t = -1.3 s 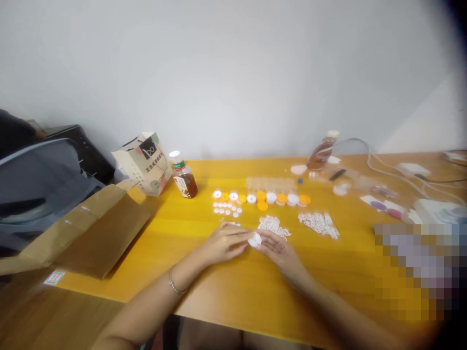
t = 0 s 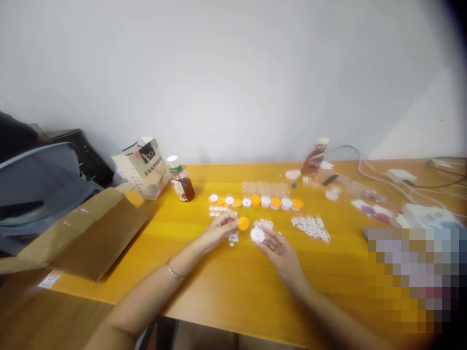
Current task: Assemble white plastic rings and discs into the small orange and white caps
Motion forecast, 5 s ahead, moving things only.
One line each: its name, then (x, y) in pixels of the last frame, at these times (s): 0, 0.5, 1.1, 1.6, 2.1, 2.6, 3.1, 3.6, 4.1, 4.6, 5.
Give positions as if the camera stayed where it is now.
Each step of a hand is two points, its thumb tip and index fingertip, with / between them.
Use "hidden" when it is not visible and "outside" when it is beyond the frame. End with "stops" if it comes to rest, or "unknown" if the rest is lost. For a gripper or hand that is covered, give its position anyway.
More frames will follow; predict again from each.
white round plastic disc: (258, 234) (255, 236) (254, 240) (253, 243) (251, 245) hidden hidden hidden hidden hidden hidden
orange round cap: (243, 224) (247, 230) (251, 239) (250, 242) (247, 244) (246, 250) (251, 261) stops
left hand: (238, 222)/(239, 221) (244, 233)/(246, 220) (251, 248)/(254, 229) (249, 248)/(254, 233) (249, 254)/(253, 237) (249, 258)/(251, 244) (256, 274)/(256, 258) (260, 284)/(258, 258) (250, 247)/(253, 243) (251, 243)/(254, 241) (251, 246)/(252, 245)
right hand: (258, 243)/(260, 229) (256, 245)/(257, 231) (255, 247)/(255, 235) (254, 249)/(256, 235) (254, 252)/(255, 239) (267, 235)/(264, 225) unknown

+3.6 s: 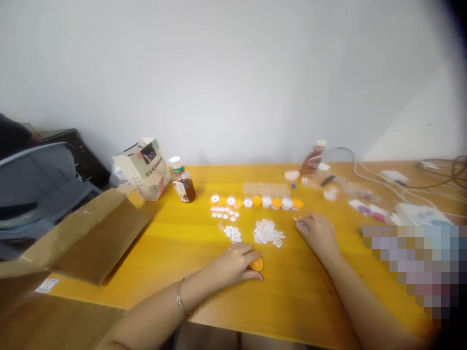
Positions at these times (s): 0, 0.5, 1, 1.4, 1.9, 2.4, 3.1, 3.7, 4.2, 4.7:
small white plastic ring frame: hidden (264, 212) (264, 213) (264, 220) (264, 218) (259, 222) stops
small white plastic ring insert: hidden hidden hidden (255, 242) (254, 237) (252, 228) (254, 218) (256, 221) stops
left hand: (265, 283)/(261, 258) (254, 247)/(257, 243) (255, 243)/(256, 241) (255, 247)/(256, 245) (255, 238)/(253, 238) (250, 227)/(248, 228) (254, 218)/(255, 213) (256, 221)/(259, 216) (256, 222)/(257, 219) (256, 223)/(256, 221)
right hand: (298, 219)/(298, 223) (266, 217)/(266, 217) (266, 218)/(266, 218) (265, 220)/(264, 220) (265, 220)/(264, 220) (260, 224)/(260, 226) (261, 224)/(257, 221) (262, 223)/(256, 223) (259, 226)/(257, 227) (260, 225)/(258, 228)

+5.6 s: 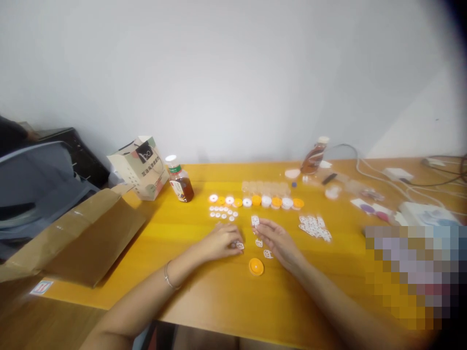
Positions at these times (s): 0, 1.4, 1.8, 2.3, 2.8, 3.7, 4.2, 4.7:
small white plastic ring frame: (255, 222) (254, 223) (253, 224) (254, 225) (254, 226) (252, 228) (252, 223) (255, 241)
small white plastic ring insert: (255, 222) (254, 223) (253, 224) (254, 225) (254, 226) (252, 228) (252, 223) (255, 241)
left hand: (242, 252)/(242, 246) (252, 222)/(251, 223) (250, 222)/(248, 224) (250, 222)/(249, 225) (250, 222)/(246, 220) (251, 222)/(250, 223) (251, 221)/(250, 219) (255, 242)/(256, 240)

